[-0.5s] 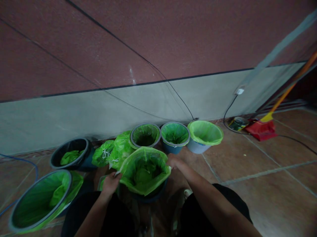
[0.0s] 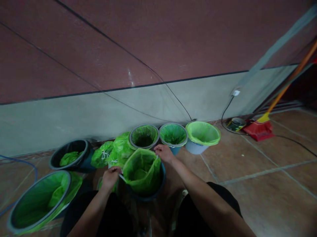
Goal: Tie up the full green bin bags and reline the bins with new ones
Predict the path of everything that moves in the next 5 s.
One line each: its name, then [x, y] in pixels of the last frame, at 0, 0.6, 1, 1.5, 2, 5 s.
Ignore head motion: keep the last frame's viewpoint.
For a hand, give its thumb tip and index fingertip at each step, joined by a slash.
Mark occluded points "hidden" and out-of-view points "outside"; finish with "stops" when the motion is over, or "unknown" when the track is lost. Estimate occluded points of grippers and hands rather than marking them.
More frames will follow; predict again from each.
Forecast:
green drawstring bin bag: [143, 172] [143, 174] [146, 179] [145, 175] [143, 177] [139, 183]
left hand: [120, 169]/[120, 169] [117, 171]/[116, 172] [134, 169]/[135, 171] [131, 170]/[130, 170] [119, 170]/[117, 170] [148, 167]/[146, 170]
right hand: [157, 151]/[153, 150] [156, 148]/[153, 148] [136, 173]/[134, 172] [126, 188]/[128, 183] [141, 183]/[139, 184] [142, 171]/[139, 171]

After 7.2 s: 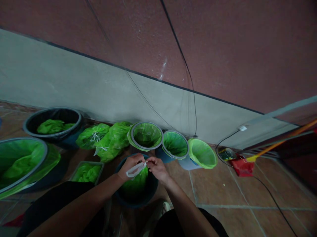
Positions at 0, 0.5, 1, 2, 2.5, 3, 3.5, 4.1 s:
left hand: [145, 166]/[144, 167] [143, 167]/[143, 169] [143, 163]/[142, 169] [149, 171]/[147, 171] [147, 162]/[145, 166] [145, 167]/[144, 165] [142, 164]/[146, 163] [144, 167]/[144, 169]
right hand: [147, 164]/[144, 165] [146, 165]/[145, 167] [151, 157]/[153, 167] [145, 161]/[149, 169] [145, 165]/[143, 167] [146, 169]/[145, 172] [146, 166]/[142, 167] [146, 168]/[143, 170]

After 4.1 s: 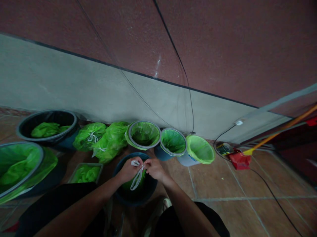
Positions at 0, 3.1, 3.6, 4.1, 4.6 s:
green drawstring bin bag: [134, 182] [94, 133] [92, 134] stops
left hand: [142, 166]/[142, 168] [83, 139]/[77, 139] [95, 144]/[92, 135] [79, 161]/[78, 159] [77, 179]/[81, 180]
right hand: [145, 166]/[142, 169] [109, 133]/[111, 128] [104, 138]/[108, 132] [102, 137]/[104, 131] [90, 169]/[88, 168]

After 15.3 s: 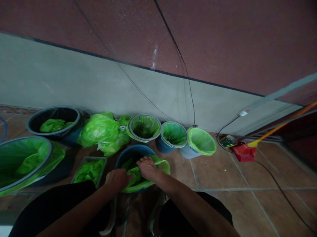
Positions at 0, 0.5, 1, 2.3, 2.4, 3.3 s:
green drawstring bin bag: [143, 176] [140, 170] [141, 170] [141, 169] [143, 169] [142, 173]
left hand: [132, 175]/[125, 178] [118, 155]/[117, 157] [131, 151]/[133, 152] [136, 148]/[136, 151] [132, 148]/[132, 150] [135, 147]/[137, 148]
right hand: [141, 169]/[138, 167] [154, 155]/[152, 156] [149, 153]/[148, 156] [144, 148]/[143, 149] [150, 146]/[148, 148] [150, 147]/[148, 149]

